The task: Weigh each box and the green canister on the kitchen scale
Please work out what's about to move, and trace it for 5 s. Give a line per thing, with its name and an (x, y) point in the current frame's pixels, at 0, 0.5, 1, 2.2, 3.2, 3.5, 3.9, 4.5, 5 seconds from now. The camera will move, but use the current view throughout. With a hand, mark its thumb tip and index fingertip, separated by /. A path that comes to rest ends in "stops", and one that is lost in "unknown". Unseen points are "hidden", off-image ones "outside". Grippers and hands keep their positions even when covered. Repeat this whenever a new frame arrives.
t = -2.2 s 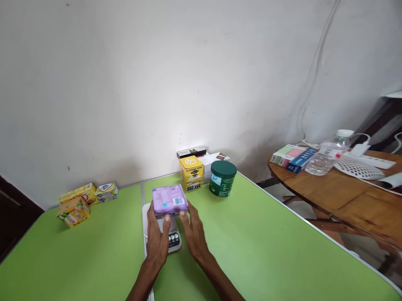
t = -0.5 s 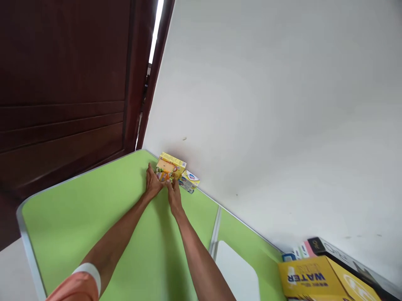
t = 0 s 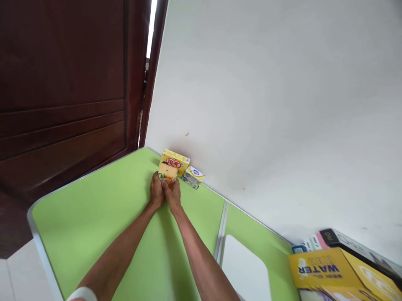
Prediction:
orange tissue pack: (168, 173) (220, 227) (277, 274) (241, 250) outside outside outside outside outside
left hand: (165, 180)/(161, 174) (215, 235)/(198, 211) (271, 300)/(250, 250) (209, 232)/(198, 213) outside outside outside (197, 214)/(195, 202) (188, 184)/(184, 170)
right hand: (164, 180)/(169, 174) (212, 241)/(221, 220) (282, 289)/(271, 269) unknown

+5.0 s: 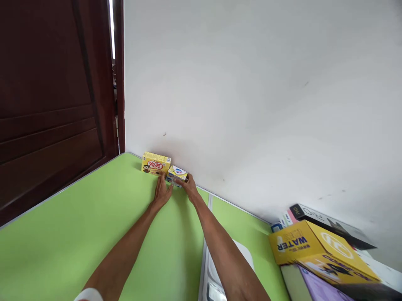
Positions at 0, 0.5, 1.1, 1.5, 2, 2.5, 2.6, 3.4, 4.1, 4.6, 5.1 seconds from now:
white and yellow soap box: (177, 176) (175, 180) (226, 236) (235, 254) (227, 250) (227, 250) (227, 250) (229, 245) outside outside hidden
left hand: (172, 185)/(166, 172) (169, 188)/(166, 178) (209, 253)/(210, 233) (219, 270)/(222, 251) (197, 230)/(189, 220) (197, 232)/(188, 219) (198, 232)/(189, 220) (225, 261)/(228, 236) outside outside (233, 250)/(226, 222)
right hand: (173, 177)/(181, 171) (173, 188)/(181, 183) (230, 259)/(237, 244) (238, 278)/(247, 264) outside/(278, 281) outside/(277, 283) outside/(276, 283) (239, 284)/(254, 268) outside outside (286, 300)/(282, 277)

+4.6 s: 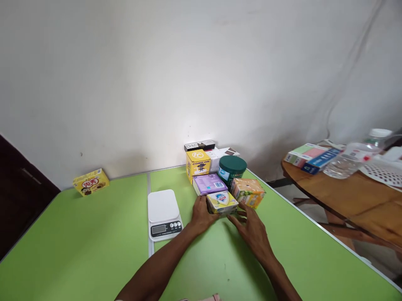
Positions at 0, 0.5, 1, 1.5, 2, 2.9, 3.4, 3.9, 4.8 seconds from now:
long yellow snack box: (91, 182) (91, 182) (91, 182) (90, 192) (126, 191) (160, 195) (160, 195) (163, 201) (267, 208)
left hand: (220, 215)/(211, 199) (155, 199)/(146, 186) (95, 196)/(75, 197) unknown
right hand: (228, 213)/(234, 202) (167, 200)/(173, 191) (101, 188)/(108, 180) (101, 198)/(103, 188) (138, 202)/(140, 186) (187, 208)/(185, 199) (185, 206)/(185, 197) (175, 206)/(180, 191) (289, 205)/(278, 205)

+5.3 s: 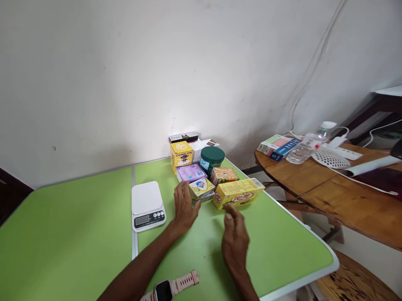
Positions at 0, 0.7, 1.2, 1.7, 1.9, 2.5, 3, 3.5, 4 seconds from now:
white and yellow soap box: (202, 190) (196, 202) (184, 210) (146, 194) (146, 194) (148, 195) (148, 195) (149, 194) (92, 191)
left hand: (200, 203)/(192, 184) (188, 215)/(189, 198) (176, 226)/(173, 199) (141, 205)/(140, 188) (141, 207)/(140, 189) (116, 204)/(119, 199) (133, 206)/(122, 191) (143, 209)/(140, 194) (90, 202)/(89, 191)
right hand: (228, 212)/(226, 204) (202, 200)/(206, 195) (188, 209)/(188, 207) (148, 191)/(150, 192) (149, 192)/(152, 191) (172, 196)/(172, 191) (171, 195)/(172, 189) (149, 196)/(156, 189) (90, 191)/(97, 187)

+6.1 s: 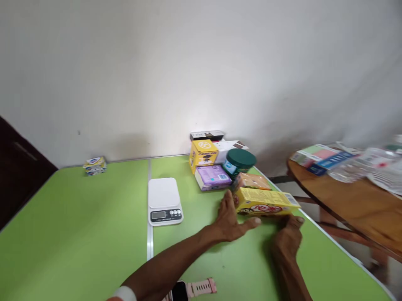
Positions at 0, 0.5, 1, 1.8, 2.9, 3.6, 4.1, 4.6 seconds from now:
long yellow snack box: (266, 202) (217, 196) (165, 185) (165, 184) (120, 165) (111, 160) stops
left hand: (268, 226)/(229, 192) (213, 223)/(182, 188) unknown
right hand: (300, 214)/(274, 211) (232, 216)/(230, 198) (181, 194)/(179, 184) (198, 188)/(192, 184) (125, 169)/(130, 162) (116, 165)/(122, 160) (121, 179)/(128, 164) (227, 191)/(233, 185)

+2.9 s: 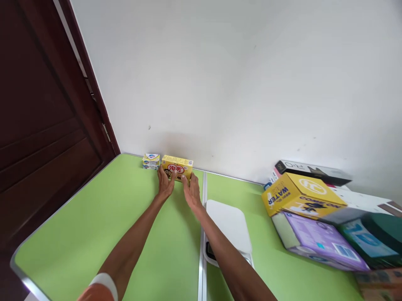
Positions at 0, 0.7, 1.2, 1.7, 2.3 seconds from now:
long yellow snack box: (177, 168) (168, 159) stops
right hand: (184, 174)/(188, 168) (172, 166)/(177, 162) (181, 186)/(189, 171) (371, 287)/(371, 275) (382, 277)/(342, 255)

